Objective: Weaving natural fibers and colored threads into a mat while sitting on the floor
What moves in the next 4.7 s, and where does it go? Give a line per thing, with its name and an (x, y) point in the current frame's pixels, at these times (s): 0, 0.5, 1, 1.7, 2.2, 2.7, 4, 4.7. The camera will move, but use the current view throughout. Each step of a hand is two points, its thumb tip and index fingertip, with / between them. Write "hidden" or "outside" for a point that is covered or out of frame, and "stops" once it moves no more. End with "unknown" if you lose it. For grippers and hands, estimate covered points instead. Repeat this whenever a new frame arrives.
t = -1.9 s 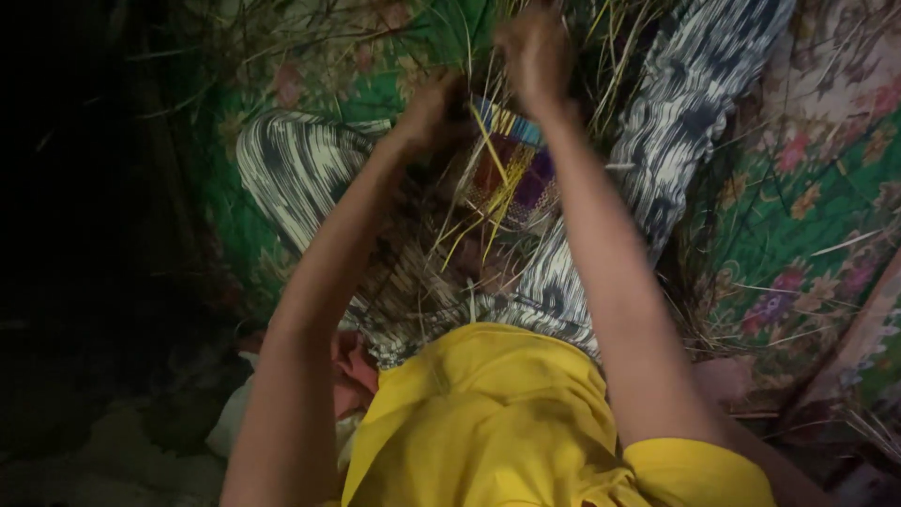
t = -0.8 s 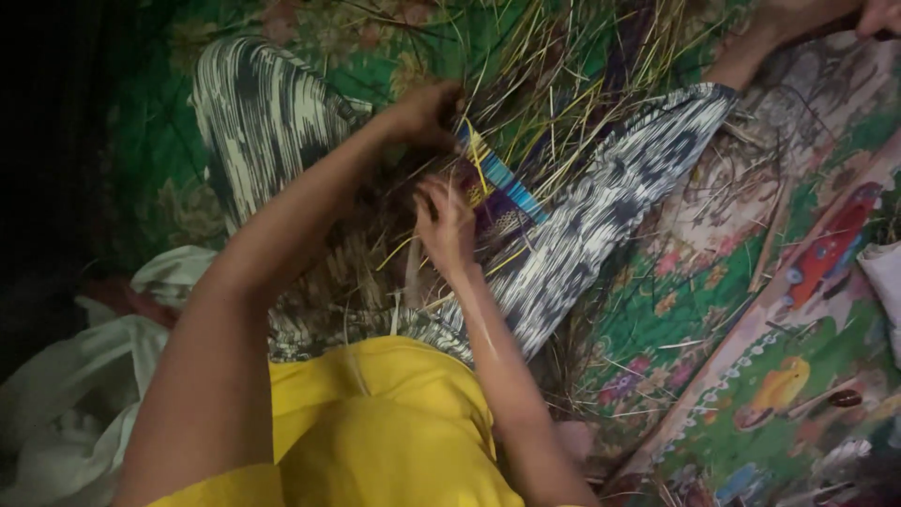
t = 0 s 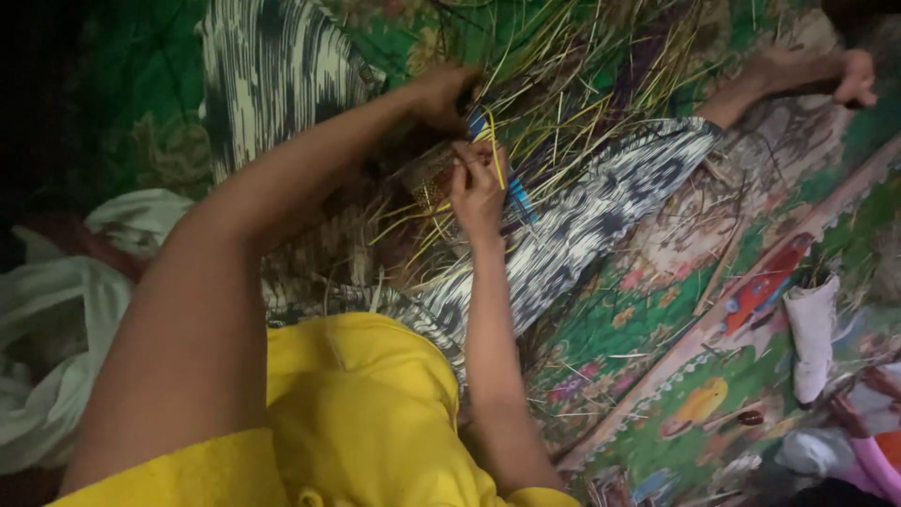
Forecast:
left hand: (457, 133)/(475, 88) (459, 133)/(470, 92) (460, 132)/(480, 86) (462, 133)/(496, 92) (464, 137)/(480, 113) (464, 139)/(478, 109) (460, 138)/(493, 101) (463, 136)/(499, 89)
right hand: (458, 164)/(454, 146) (463, 153)/(468, 146) (500, 120)/(506, 117) (496, 121)/(501, 121) (502, 132)/(505, 117) (546, 120)/(531, 115) (511, 123)/(505, 123) (515, 141)/(508, 130)

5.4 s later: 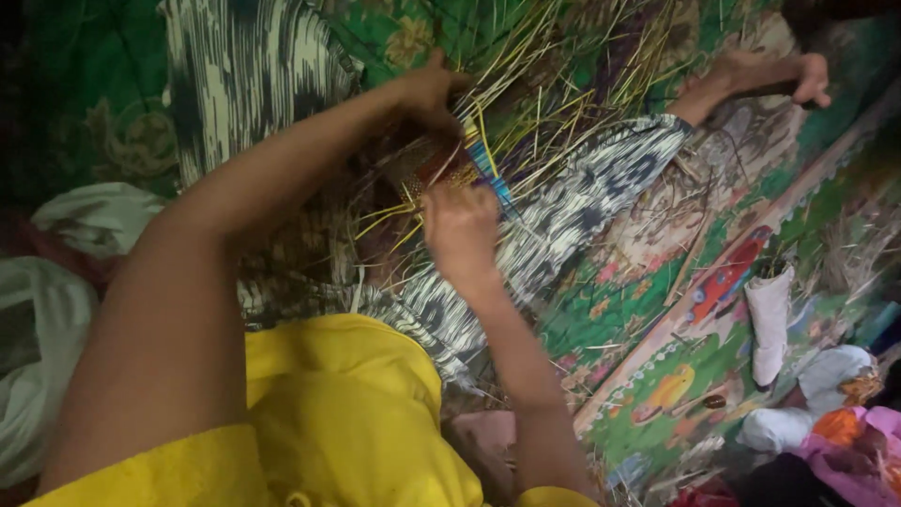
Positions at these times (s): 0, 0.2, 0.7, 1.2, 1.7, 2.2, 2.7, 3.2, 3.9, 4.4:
right hand: (431, 194)/(434, 198) (406, 216)/(408, 211) (452, 162)/(461, 165) (529, 90)/(521, 87) (489, 116)/(496, 111) (434, 176)/(437, 169) (445, 158)/(456, 170) (523, 125)/(513, 116) (476, 161)/(478, 155) (491, 194)/(484, 174)

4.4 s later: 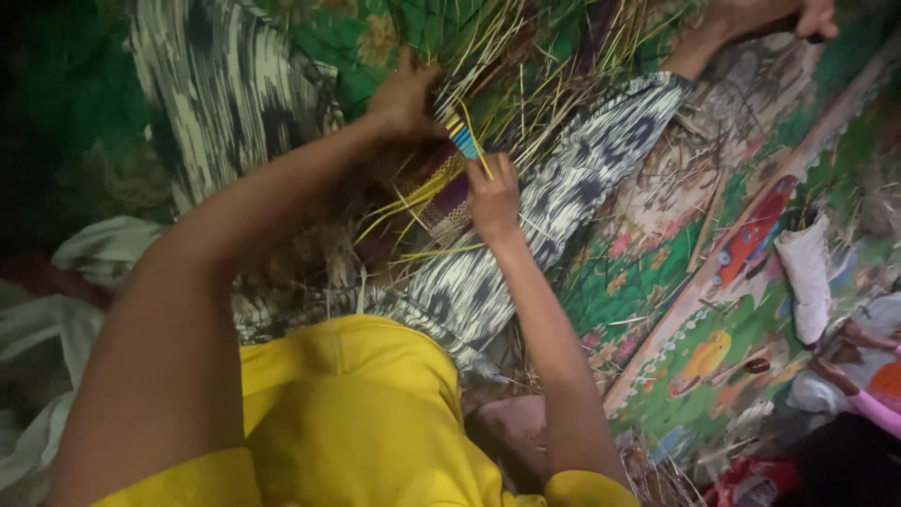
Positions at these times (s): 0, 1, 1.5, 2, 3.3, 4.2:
left hand: (437, 137)/(440, 75) (435, 142)/(440, 80) (440, 137)/(444, 81) (438, 135)/(444, 77) (433, 139)/(444, 77) (450, 132)/(456, 90)
right hand: (481, 178)/(469, 159) (465, 113)/(468, 108) (437, 169)/(438, 164) (441, 171)/(450, 140) (478, 90)/(481, 94) (467, 138)/(474, 125)

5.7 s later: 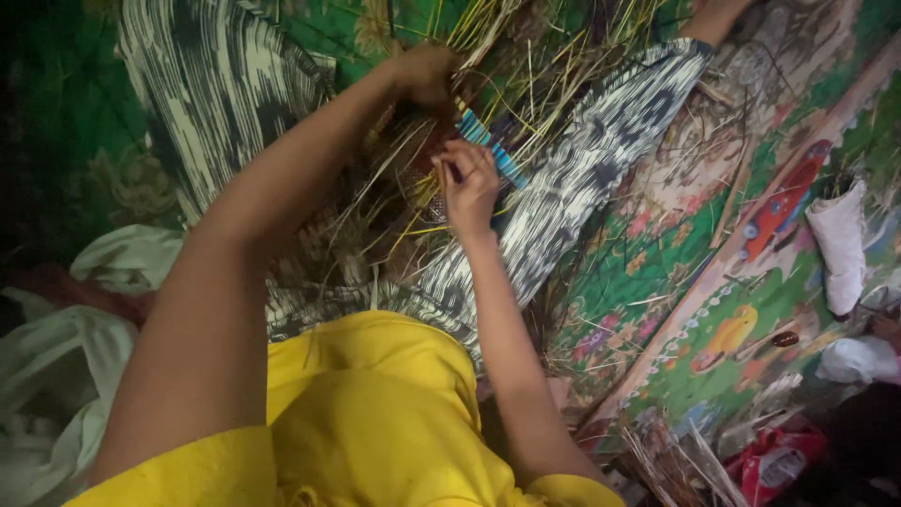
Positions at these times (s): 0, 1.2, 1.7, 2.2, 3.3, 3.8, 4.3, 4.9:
left hand: (451, 119)/(446, 93) (453, 133)/(478, 106) (450, 135)/(453, 97) (449, 132)/(465, 98) (447, 131)/(463, 100) (453, 122)/(456, 93) (468, 100)/(452, 90) (459, 148)/(464, 140)
right hand: (435, 159)/(441, 162) (437, 174)/(427, 181) (456, 172)/(466, 146) (451, 157)/(454, 144) (528, 60)/(532, 58) (466, 152)/(471, 150) (472, 171)/(473, 165) (471, 170)/(472, 164)

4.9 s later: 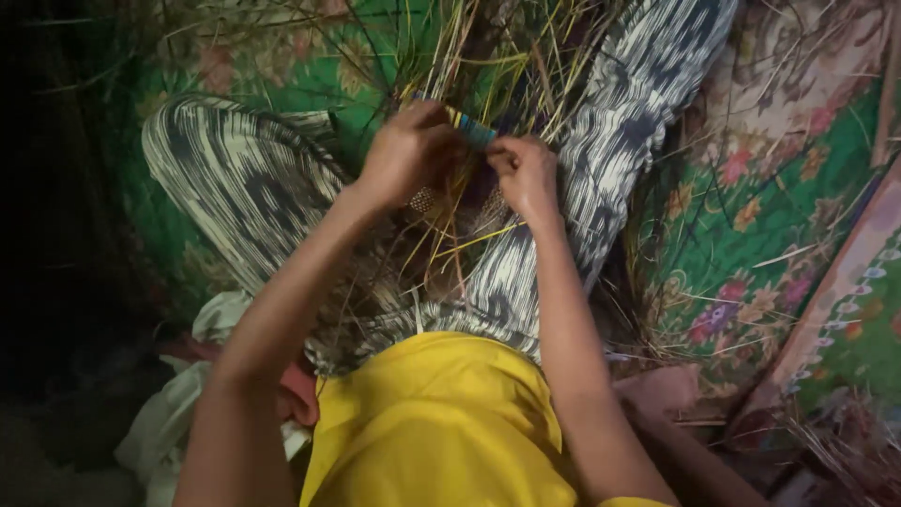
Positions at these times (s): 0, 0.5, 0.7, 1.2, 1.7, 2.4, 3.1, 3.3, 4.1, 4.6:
left hand: (452, 151)/(453, 142) (446, 150)/(454, 139) (430, 131)/(456, 129) (448, 168)/(467, 127) (425, 158)/(468, 139) (437, 138)/(449, 127) (449, 135)/(446, 122) (445, 139)/(448, 123) (448, 136)/(450, 121) (447, 133)/(448, 129)
right hand: (489, 161)/(487, 155) (501, 162)/(493, 153) (484, 115)/(480, 107) (470, 118)/(477, 104) (488, 61)/(508, 39) (462, 103)/(468, 96) (452, 180)/(448, 168) (450, 181)/(452, 177) (465, 186)/(458, 160) (449, 169)/(455, 146)

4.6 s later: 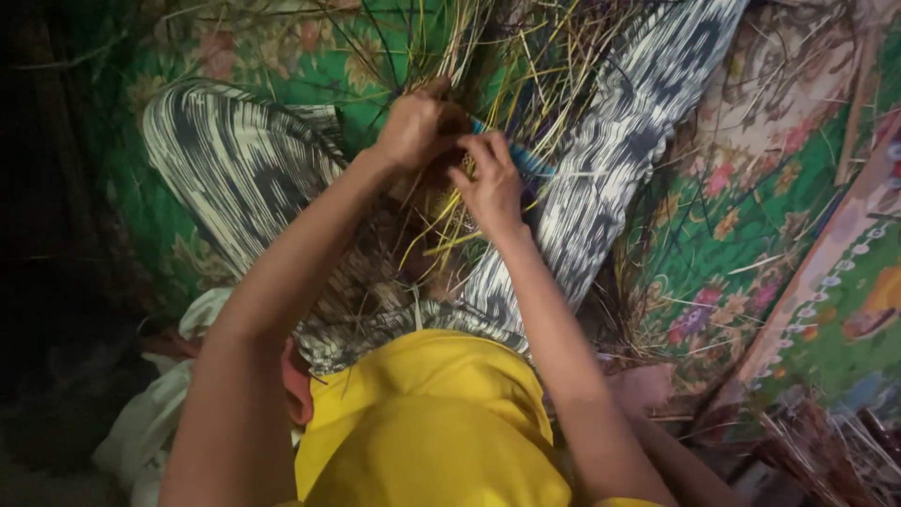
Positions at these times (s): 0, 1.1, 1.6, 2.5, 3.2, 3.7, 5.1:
right hand: (458, 167)/(464, 145) (489, 104)/(493, 98) (492, 109)/(493, 107) (479, 164)/(483, 156) (506, 127)/(492, 133) (485, 127)/(494, 128) (485, 154)/(482, 149)

